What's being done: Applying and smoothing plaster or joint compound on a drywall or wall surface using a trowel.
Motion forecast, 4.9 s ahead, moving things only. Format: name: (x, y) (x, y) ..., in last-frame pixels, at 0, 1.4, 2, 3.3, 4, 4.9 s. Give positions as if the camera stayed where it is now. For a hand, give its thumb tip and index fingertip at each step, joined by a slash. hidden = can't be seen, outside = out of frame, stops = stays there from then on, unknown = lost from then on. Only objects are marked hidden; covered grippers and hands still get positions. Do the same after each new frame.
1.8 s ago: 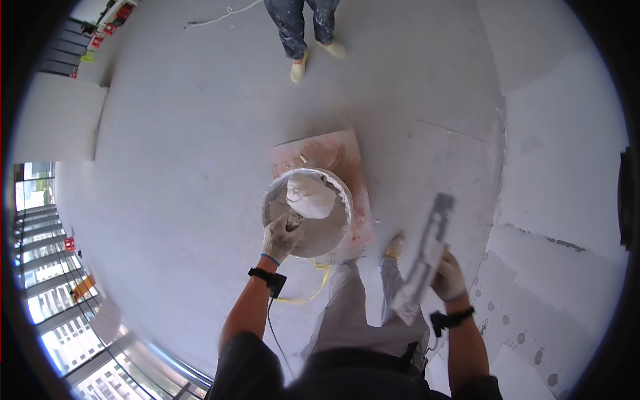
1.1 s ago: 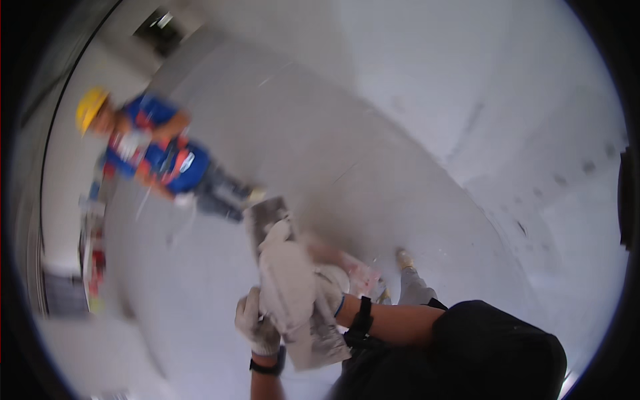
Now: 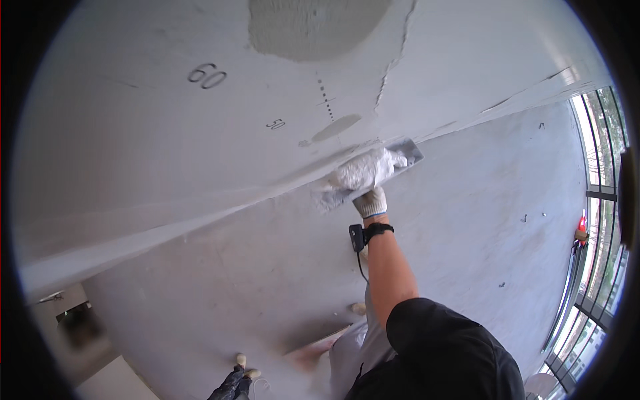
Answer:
rectangular steel plastering trowel: (367, 174) (323, 177) (301, 139) (306, 178) hidden outside
left hand: outside outside outside outside (286, 396)/(277, 392) outside
right hand: (372, 179)/(364, 164) (329, 178)/(329, 163) (294, 152)/(297, 140) (303, 187)/(302, 177) unknown

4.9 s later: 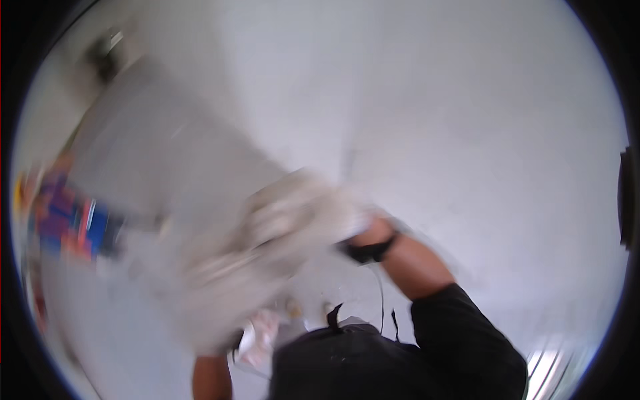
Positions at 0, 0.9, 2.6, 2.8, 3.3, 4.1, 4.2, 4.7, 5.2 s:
rectangular steel plastering trowel: (262, 240) (458, 328) (564, 280) hidden hidden (457, 322) (462, 313) (443, 293) (544, 264)
wide putty knife: hidden (445, 318) hidden hidden (396, 324) (373, 316) (356, 313) hidden hidden
left hand: (253, 287)/(257, 277) (446, 325)/(455, 299) (319, 316)/(320, 310) (330, 307)/(330, 301) (382, 347)/(382, 343) (380, 336)/(392, 326) (369, 333)/(374, 320) (340, 330)/(333, 321) (328, 303)/(335, 294)
right hand: (274, 253)/(259, 236) (463, 332)/(457, 317) (567, 288)/(565, 287) unknown

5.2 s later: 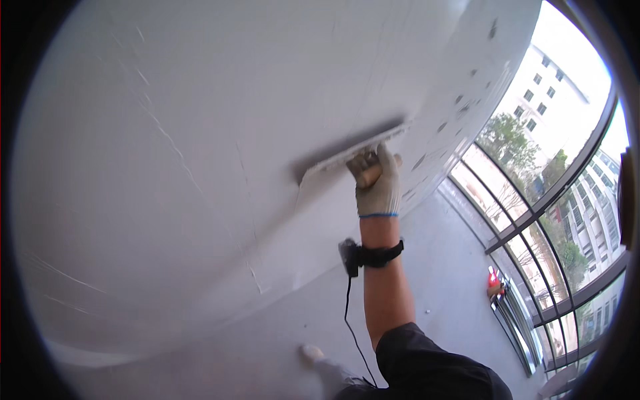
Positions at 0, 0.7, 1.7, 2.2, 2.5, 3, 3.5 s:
rectangular steel plastering trowel: (354, 155) hidden (294, 299) (261, 176) hidden hidden outside

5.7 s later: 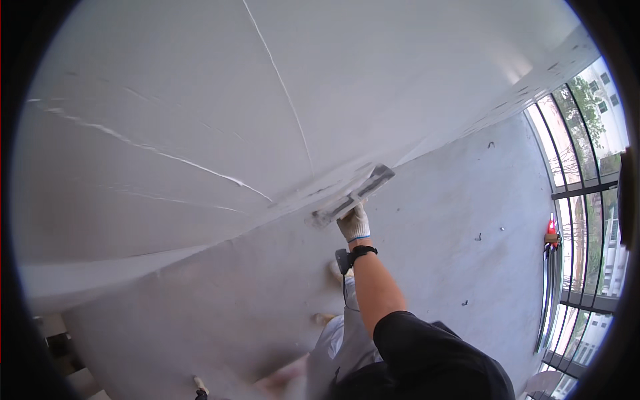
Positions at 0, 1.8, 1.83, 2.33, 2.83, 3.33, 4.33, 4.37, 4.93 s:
rectangular steel plastering trowel: (354, 195) hidden hidden (168, 340) outside (250, 384) (145, 347) (141, 332) (223, 126)
wide putty knife: hidden (187, 391) (186, 390) (199, 390) (256, 399) (274, 383) (201, 366) (197, 366) (115, 286)
left hand: outside outside outside (228, 398)/(231, 399) (254, 389)/(258, 390) (274, 373)/(278, 371) (207, 362)/(203, 363) (202, 360)/(198, 361) (141, 281)/(140, 278)

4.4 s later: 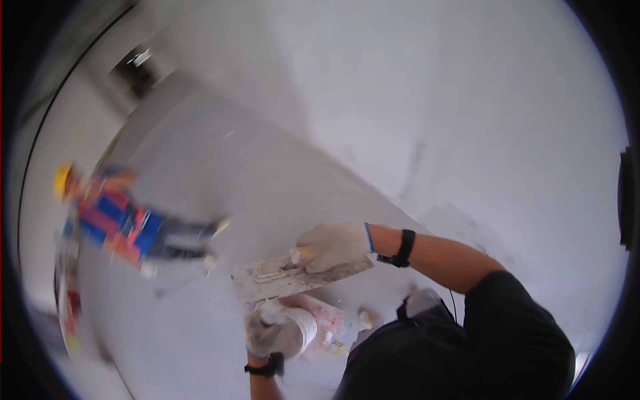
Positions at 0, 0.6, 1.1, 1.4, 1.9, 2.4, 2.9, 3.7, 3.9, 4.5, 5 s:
rectangular steel plastering trowel: (300, 272) (499, 232) (487, 233) (539, 198) hidden (579, 121) (463, 217) (472, 232) (490, 220) (468, 203) (278, 95)
wide putty knife: (270, 312) (333, 202) (340, 195) (329, 192) (384, 192) (446, 194) (321, 152) (287, 196) (295, 189) (322, 197) (363, 171)
left hand: (281, 317)/(278, 313) (356, 239)/(353, 227) (351, 256)/(348, 244) (338, 239)/(340, 234) (378, 221)/(375, 218) (413, 225)/(417, 215) (343, 186)/(349, 176) (304, 241)/(307, 236) (309, 235)/(312, 224) (323, 215)/(323, 213) (340, 209)/(330, 204)
right hand: (308, 266)/(308, 253) (502, 231)/(501, 227) (488, 235)/(488, 235) (542, 206)/(540, 207) unknown

